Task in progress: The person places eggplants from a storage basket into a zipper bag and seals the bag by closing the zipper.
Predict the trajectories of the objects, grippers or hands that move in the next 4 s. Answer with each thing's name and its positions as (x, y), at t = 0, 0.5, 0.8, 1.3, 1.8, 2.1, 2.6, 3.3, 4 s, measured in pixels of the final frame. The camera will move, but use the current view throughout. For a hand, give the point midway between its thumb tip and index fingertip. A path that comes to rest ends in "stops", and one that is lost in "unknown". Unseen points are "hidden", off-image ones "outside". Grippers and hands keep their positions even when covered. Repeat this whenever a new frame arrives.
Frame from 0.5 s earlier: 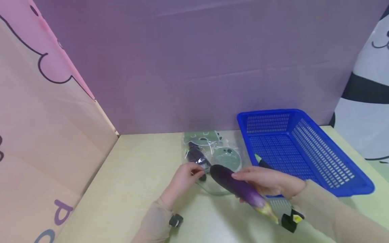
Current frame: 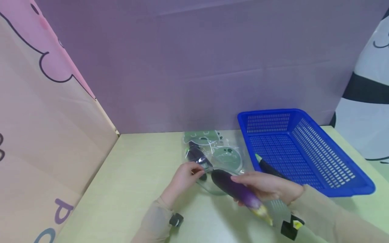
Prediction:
purple eggplant with yellowish stem: (239, 193) (233, 197) (230, 195) (229, 192) (227, 187) (226, 184) (223, 180) (219, 175) (217, 171)
right hand: (232, 183) (227, 187) (226, 181) (227, 180) (227, 178) (228, 175) unknown

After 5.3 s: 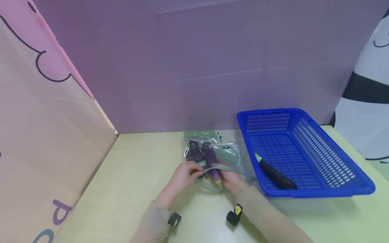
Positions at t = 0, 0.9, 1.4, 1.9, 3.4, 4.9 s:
right hand: (212, 161) (210, 155) (210, 155) (209, 156) (210, 159) (214, 177)

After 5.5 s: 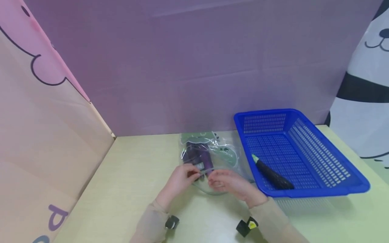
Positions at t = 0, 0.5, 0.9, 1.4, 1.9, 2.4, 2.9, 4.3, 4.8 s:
right hand: (210, 179) (215, 173) (226, 166) (244, 155) (247, 150) (252, 142) (255, 142) (264, 164) (267, 171)

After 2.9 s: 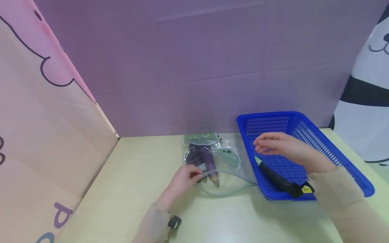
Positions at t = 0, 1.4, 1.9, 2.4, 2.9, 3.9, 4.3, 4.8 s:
dark eggplant with green stem: (274, 178) (274, 178) (276, 178) (277, 179) (277, 179) (275, 176) (274, 173) (274, 169)
right hand: (257, 143) (266, 166) (269, 173) (273, 176) (274, 175) (273, 173) (272, 171) (272, 166)

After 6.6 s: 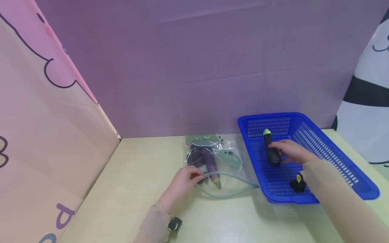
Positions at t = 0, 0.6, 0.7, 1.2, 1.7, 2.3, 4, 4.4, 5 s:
dark eggplant with green stem: (272, 149) (273, 146) (273, 145) (277, 140) (278, 134) (273, 134) hidden hidden hidden
right hand: (270, 146) (271, 142) (271, 141) (275, 134) (279, 128) (275, 128) unknown

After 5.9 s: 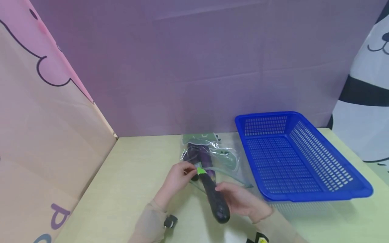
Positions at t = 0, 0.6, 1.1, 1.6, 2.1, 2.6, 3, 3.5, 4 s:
dark eggplant with green stem: (213, 196) (213, 196) (213, 195) (212, 192) (212, 187) (215, 183) (213, 182) (216, 177) (216, 172)
right hand: (213, 189) (212, 189) (212, 188) (211, 186) (211, 179) (214, 177) (213, 179) (219, 176) (220, 171)

